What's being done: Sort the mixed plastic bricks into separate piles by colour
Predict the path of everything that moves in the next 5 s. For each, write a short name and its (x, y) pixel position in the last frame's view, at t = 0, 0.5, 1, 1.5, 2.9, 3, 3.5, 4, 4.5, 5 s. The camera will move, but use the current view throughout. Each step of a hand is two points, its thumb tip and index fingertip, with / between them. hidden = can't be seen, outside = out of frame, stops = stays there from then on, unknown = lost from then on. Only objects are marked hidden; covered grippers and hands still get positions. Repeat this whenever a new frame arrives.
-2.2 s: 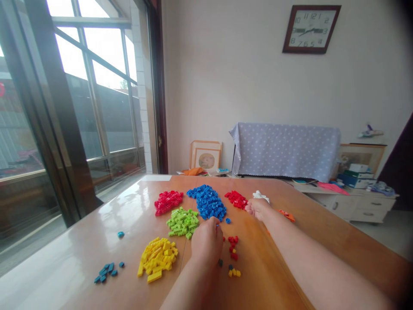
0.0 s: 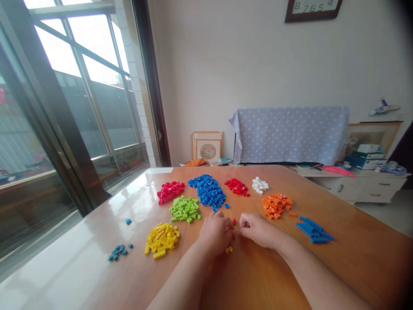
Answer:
small yellow brick: hidden hidden hidden hidden (233, 223) (232, 221) (231, 214) (228, 212) (213, 206) (196, 211)
left hand: (229, 232)/(233, 232) (230, 234)/(232, 234) (229, 234)/(233, 237) (227, 236)/(233, 233) (237, 226)/(233, 226) (237, 224)/(232, 224) (237, 216)/(232, 219) (234, 216)/(231, 218) (215, 212)/(213, 211) (194, 209)/(192, 209)
right hand: (246, 232)/(245, 232) (241, 229)/(240, 229) (237, 226)/(237, 226) (239, 226)/(238, 225) (234, 219)/(235, 221) (234, 217)/(235, 220) (233, 210)/(233, 216) (232, 211)/(231, 217) (232, 216)/(226, 215) (233, 219)/(230, 225)

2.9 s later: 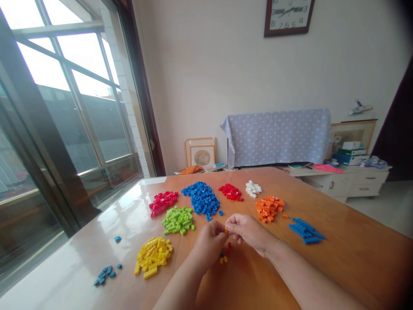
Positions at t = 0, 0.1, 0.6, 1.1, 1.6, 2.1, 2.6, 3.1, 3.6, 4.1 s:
small yellow brick: (226, 231) (225, 229) (223, 222) (220, 220) (205, 215) (187, 222) hidden hidden hidden hidden
left hand: (231, 234)/(226, 234) (230, 232)/(225, 232) (228, 224)/(224, 227) (226, 224)/(223, 226) (207, 221)/(205, 220) (185, 221)/(183, 221) (149, 253)/(150, 256) (142, 246)/(147, 241) (205, 218)/(206, 214) (210, 228)/(215, 224)
right hand: (227, 227)/(228, 229) (227, 225)/(228, 228) (225, 218)/(225, 224) (224, 219)/(224, 225) (224, 225)/(219, 224) (226, 227)/(223, 234) (227, 227)/(229, 236) (228, 225)/(229, 233) (235, 214)/(233, 221) (233, 225)/(227, 225)

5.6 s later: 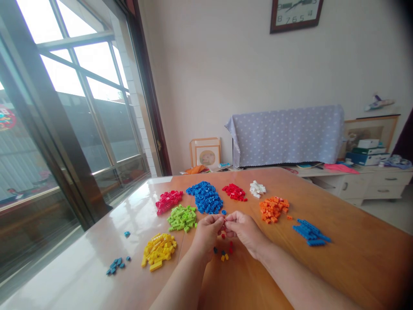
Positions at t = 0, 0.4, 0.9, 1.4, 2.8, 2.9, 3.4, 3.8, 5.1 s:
small red brick: (225, 220) (225, 218) (226, 217) (239, 199) hidden hidden hidden hidden hidden
left hand: (226, 218)/(226, 220) (228, 217)/(227, 217) (228, 216)/(230, 217) (204, 207)/(206, 208) (197, 204)/(201, 206) (198, 205)/(201, 206) (212, 217)/(214, 217) (220, 229)/(224, 229) (222, 228)/(226, 230)
right hand: (225, 222)/(227, 223) (226, 220)/(228, 222) (228, 219)/(229, 221) (239, 200)/(241, 197) (235, 204)/(235, 201) (233, 209)/(233, 206) (232, 231)/(229, 226) (233, 232)/(232, 231) (230, 225)/(228, 229)

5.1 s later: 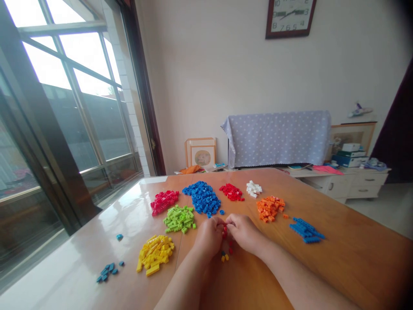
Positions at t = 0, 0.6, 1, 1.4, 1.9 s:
small red brick: (225, 226) (225, 217) (240, 196) (236, 195) hidden
left hand: (221, 228)/(226, 230) (214, 217)/(215, 213) (206, 210)/(207, 209) (203, 208)/(206, 210) (203, 208)/(205, 209)
right hand: (229, 225)/(227, 229) (230, 219)/(229, 221) (240, 196)/(241, 197) (234, 192)/(238, 192) unknown

